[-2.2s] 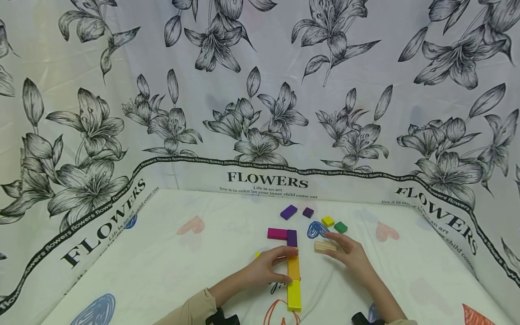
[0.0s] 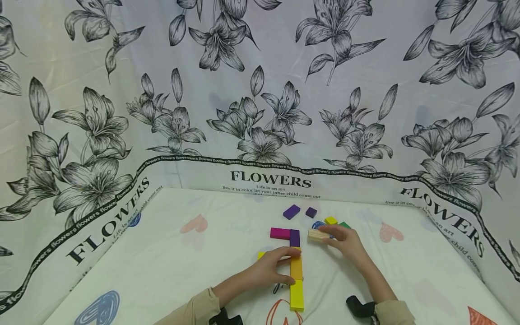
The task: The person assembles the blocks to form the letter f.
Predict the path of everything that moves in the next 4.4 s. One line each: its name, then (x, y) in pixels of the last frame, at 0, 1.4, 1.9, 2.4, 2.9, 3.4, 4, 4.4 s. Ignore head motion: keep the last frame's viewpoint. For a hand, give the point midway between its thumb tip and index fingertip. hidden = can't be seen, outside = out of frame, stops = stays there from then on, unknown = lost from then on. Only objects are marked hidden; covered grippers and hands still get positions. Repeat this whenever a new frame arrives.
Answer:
right hand: (316, 235) (308, 232) (307, 233) (306, 233) (305, 233) (304, 242) (296, 253) (292, 257)

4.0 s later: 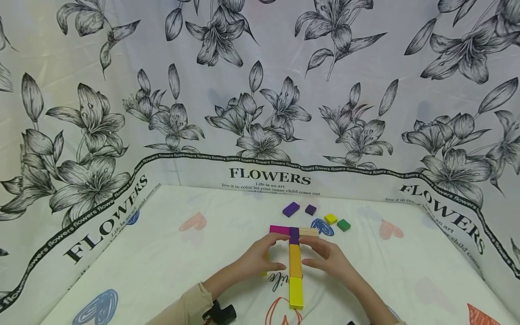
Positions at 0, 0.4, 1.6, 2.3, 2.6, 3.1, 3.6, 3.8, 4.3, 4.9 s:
yellow rectangular block: (266, 259) (266, 259) (262, 262) (264, 253) (265, 242) (273, 230) (286, 223) (289, 222) (294, 219) (296, 219)
left hand: (283, 253) (276, 256) (260, 258) (260, 246) (260, 237) (269, 225) (281, 218) (284, 217) (291, 215) (293, 215)

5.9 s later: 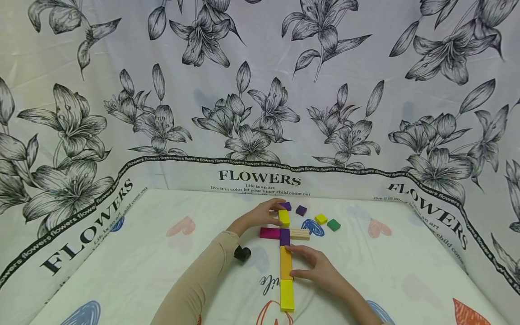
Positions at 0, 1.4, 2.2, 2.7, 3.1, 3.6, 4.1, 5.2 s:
left hand: (280, 214) (280, 218) (281, 217) (276, 203) (276, 204) (276, 203) (277, 203) (276, 208)

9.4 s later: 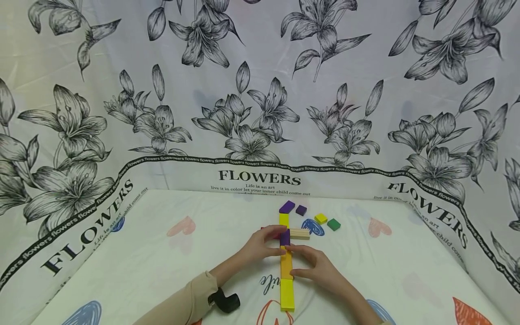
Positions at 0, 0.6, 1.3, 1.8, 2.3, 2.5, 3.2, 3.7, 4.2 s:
right hand: (282, 260) (285, 253) (298, 233) (298, 217) (298, 211) (298, 210) (286, 207) stops

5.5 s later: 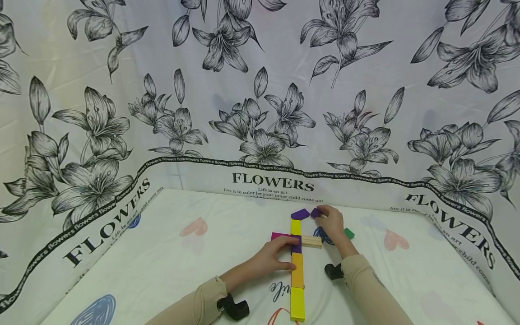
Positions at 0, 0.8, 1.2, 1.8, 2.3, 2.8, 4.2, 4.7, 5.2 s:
small yellow square block: (334, 226) (334, 226) (334, 226) (334, 226) (334, 226) (334, 226) (330, 223) (326, 219) (325, 217)
right hand: (313, 214) (313, 212) (312, 213) (314, 211) (319, 215) (326, 223) (326, 223) (322, 219) (321, 217)

